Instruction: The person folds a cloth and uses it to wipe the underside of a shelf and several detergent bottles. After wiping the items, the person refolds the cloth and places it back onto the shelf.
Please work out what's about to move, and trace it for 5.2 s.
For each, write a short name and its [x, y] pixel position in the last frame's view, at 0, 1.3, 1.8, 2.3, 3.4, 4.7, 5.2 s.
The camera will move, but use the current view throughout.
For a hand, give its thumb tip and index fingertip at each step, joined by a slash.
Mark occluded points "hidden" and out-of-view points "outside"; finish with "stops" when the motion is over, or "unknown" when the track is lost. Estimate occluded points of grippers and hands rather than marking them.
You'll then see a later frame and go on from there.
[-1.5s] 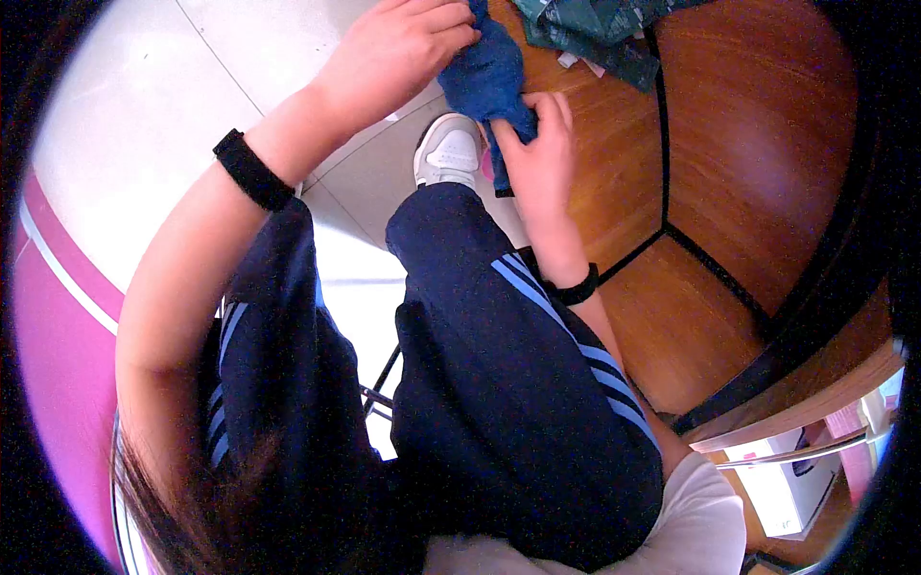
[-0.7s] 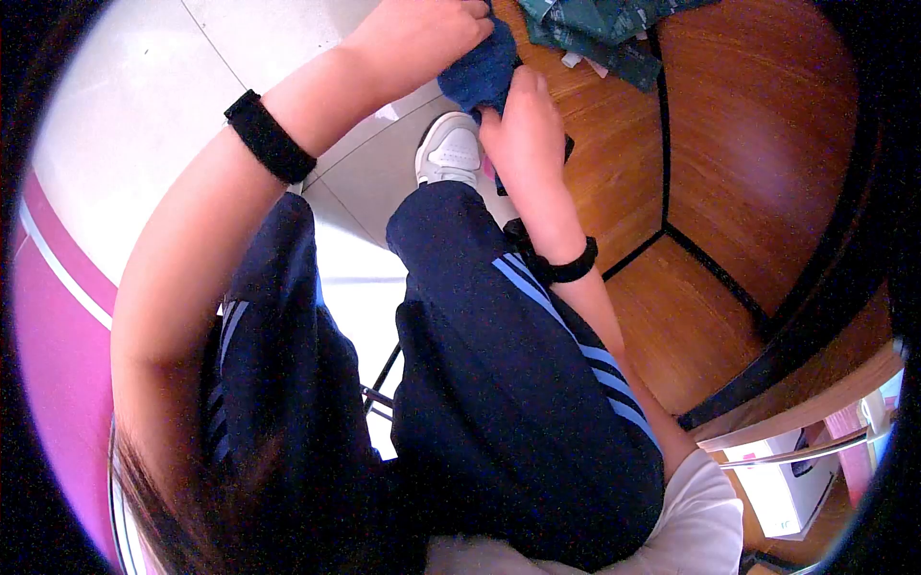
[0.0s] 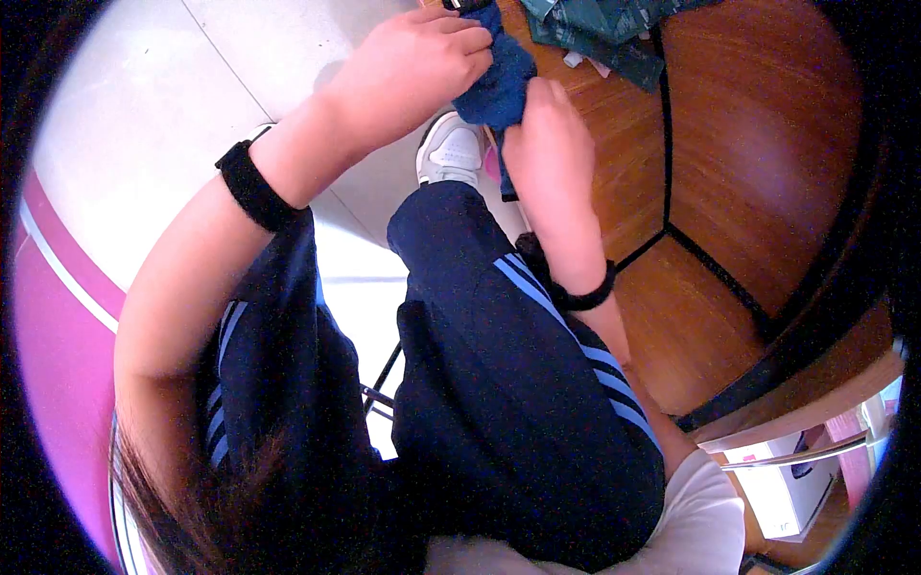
blue cloth with black trim: [499, 83] [506, 92] [500, 77] [494, 80] [502, 80] [510, 108] [526, 167]
left hand: [450, 68]/[478, 49] [467, 86]/[477, 68] [481, 71]/[492, 53] [476, 69]/[480, 56] [480, 75]/[487, 64] [452, 92]/[492, 72] [471, 173]/[505, 149]
right hand: [521, 118]/[529, 98] [523, 117]/[534, 92] [500, 95]/[514, 80] [486, 103]/[513, 69] [489, 104]/[512, 83] [515, 139]/[530, 116] [536, 203]/[546, 184]

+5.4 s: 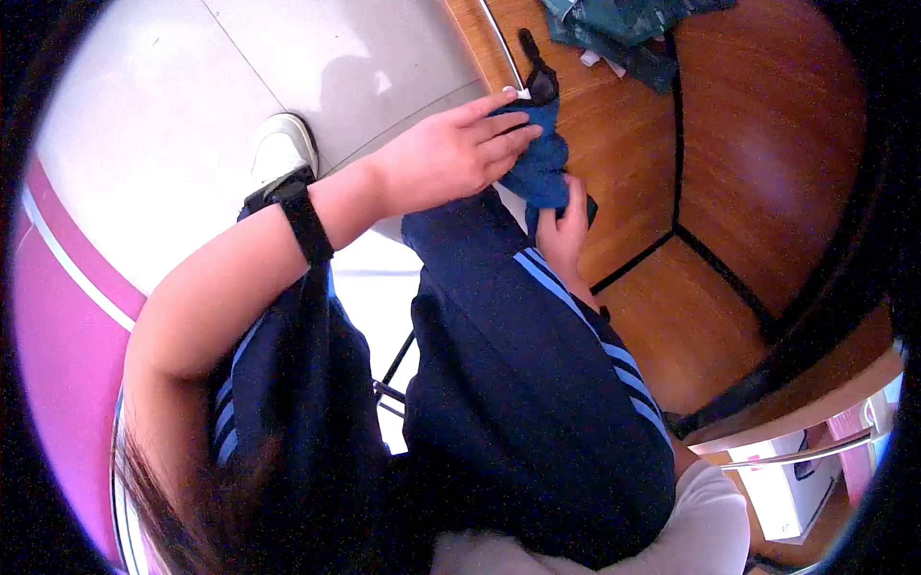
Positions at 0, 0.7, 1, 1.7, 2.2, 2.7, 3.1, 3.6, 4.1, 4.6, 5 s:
blue cloth with black trim: [541, 161] [507, 54] [535, 102] [519, 83] [554, 78] hidden [816, 426] [859, 364] hidden hidden hidden
left hand: [484, 162]/[514, 140] [453, 65]/[472, 35] [475, 113]/[503, 90] [473, 76]/[499, 61] [499, 32]/[504, 30] unknown
right hand: [547, 188]/[555, 172] [490, 84]/[519, 47] [518, 142]/[546, 107] [509, 116]/[534, 80] [596, 109]/[588, 68] unknown

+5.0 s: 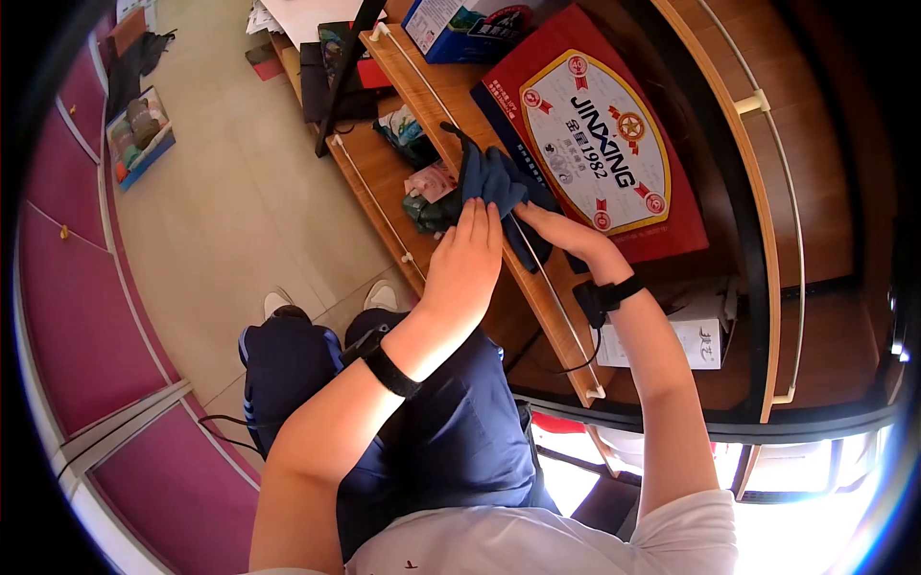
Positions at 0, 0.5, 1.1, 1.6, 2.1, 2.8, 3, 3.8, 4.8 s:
blue cloth with black trim: [498, 181] [470, 149] [483, 153] [530, 240] [515, 208] [464, 143] [459, 134] [496, 186] [444, 90]
left hand: [479, 249]/[489, 203] [471, 223]/[476, 178] [490, 221]/[494, 182] [518, 290]/[532, 269] [508, 260]/[521, 232] [480, 204]/[473, 174] [485, 193]/[473, 167] [501, 260]/[508, 241] [461, 211]/[460, 189]
right hand: [513, 198]/[503, 198] [488, 165]/[482, 149] [494, 167]/[488, 158] [554, 279]/[552, 271] [535, 235]/[528, 228] [482, 134]/[486, 124] [473, 119]/[472, 107] [520, 196]/[504, 192] [454, 83]/[456, 78]

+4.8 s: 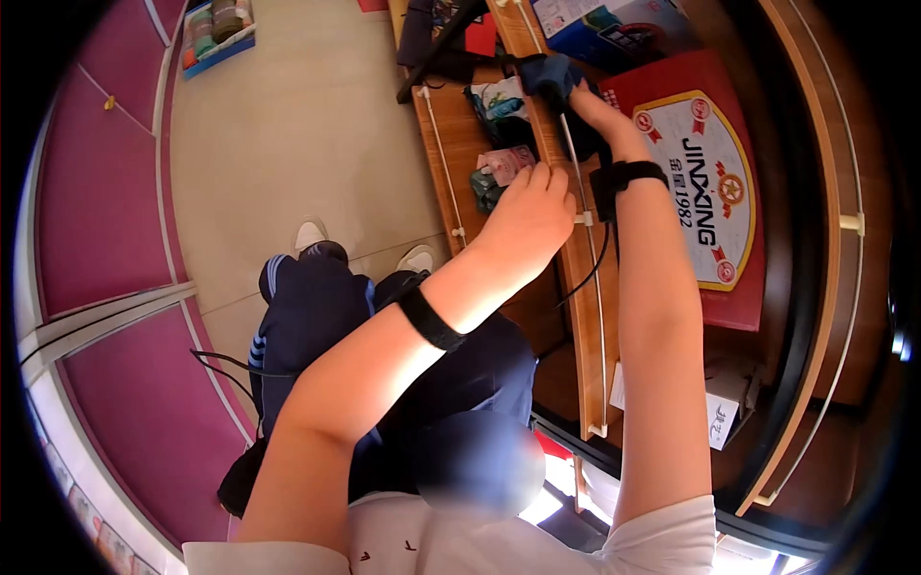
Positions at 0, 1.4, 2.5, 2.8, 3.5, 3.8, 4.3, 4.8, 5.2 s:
blue cloth with black trim: [554, 81] [621, 304] [645, 308] [619, 296] [600, 301] [597, 271] [591, 235] [597, 309] [606, 267]
left hand: [549, 211]/[556, 188] [600, 279]/[625, 261] [589, 281]/[612, 270] [603, 259]/[651, 228] [580, 340]/[582, 325] [566, 296]/[580, 284] [558, 267]/[567, 257] [568, 333]/[565, 331] [577, 295]/[576, 290]
right hand: [568, 78]/[568, 73] [599, 349]/[606, 337] [675, 330]/[677, 321] [643, 316]/[645, 303] [597, 335]/[616, 314] [592, 299]/[612, 281] [587, 258]/[604, 234] [588, 335]/[607, 318] [594, 287]/[609, 280]

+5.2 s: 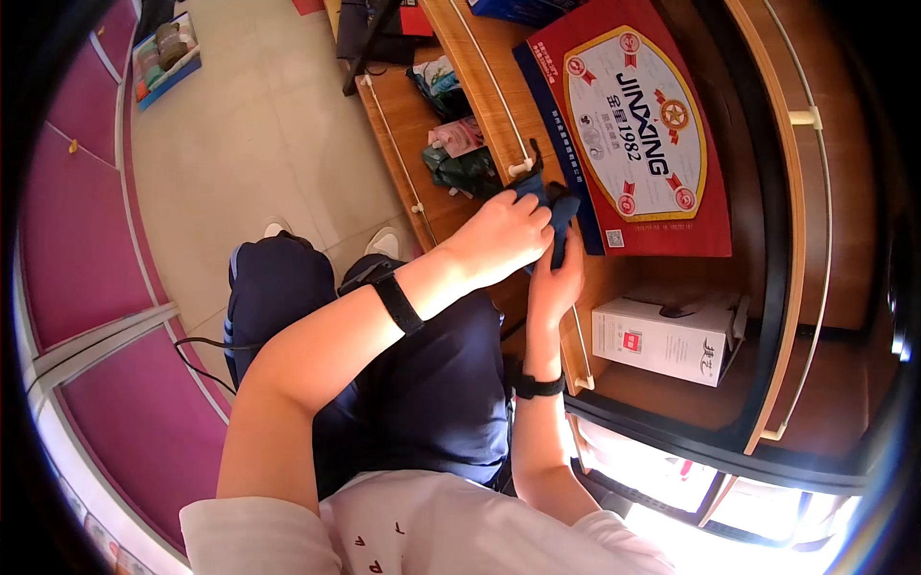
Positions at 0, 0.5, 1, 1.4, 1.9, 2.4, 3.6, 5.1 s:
blue cloth with black trim: [555, 210] [527, 155] [527, 153] [521, 148] [569, 172] [563, 264] [467, 109] [501, 156]
left hand: [528, 241]/[526, 236] [503, 185]/[507, 180] [512, 193]/[513, 190] [507, 185]/[509, 181] [533, 214]/[537, 211] [531, 303]/[526, 299] [475, 161]/[475, 157] [491, 205]/[492, 200]
right hand: [548, 232]/[563, 225] [523, 170]/[544, 167] [522, 173]/[541, 170] [521, 169]/[542, 157] [549, 187]/[564, 173] [563, 289]/[579, 265] [491, 109]/[510, 93] [509, 149]/[536, 155]

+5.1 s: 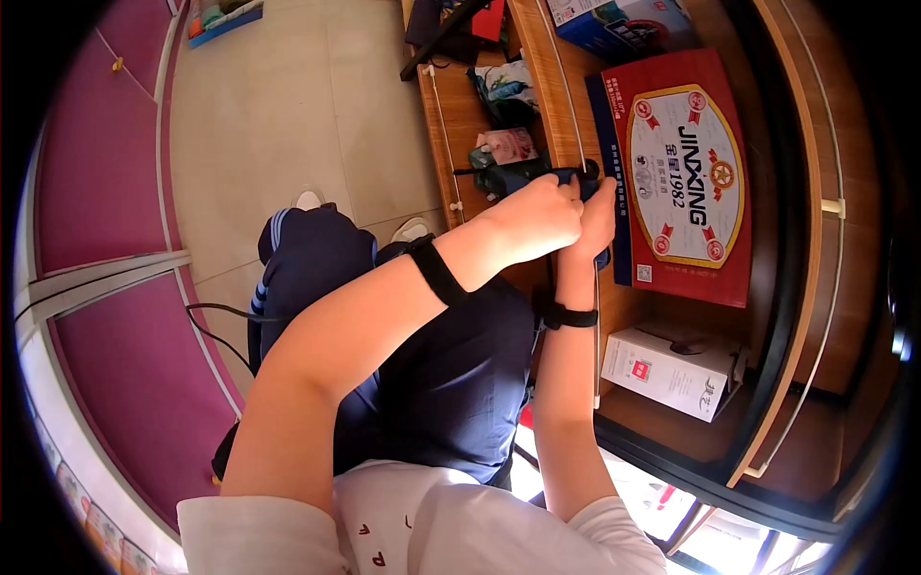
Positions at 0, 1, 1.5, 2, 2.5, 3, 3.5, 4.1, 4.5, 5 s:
blue cloth with black trim: [567, 178] [586, 275] [594, 205] [548, 166] [589, 247] [594, 264] [584, 233] [615, 291] [602, 258] [592, 222]
left hand: [553, 221]/[553, 217] [557, 303]/[561, 295] [568, 231]/[566, 231] [560, 220]/[567, 212] [581, 266]/[588, 260] [581, 279]/[588, 274] [581, 242]/[598, 231] [600, 301]/[605, 296] [574, 276]/[583, 270] [560, 250]/[584, 237]
right hand: [573, 173]/[595, 184] [579, 273]/[594, 283] [582, 210]/[603, 202] [586, 158]/[587, 169] [595, 260]/[607, 250] [597, 276]/[599, 272] [593, 241]/[598, 235] [619, 308]/[629, 308] [588, 280]/[611, 270] [583, 248]/[601, 235]

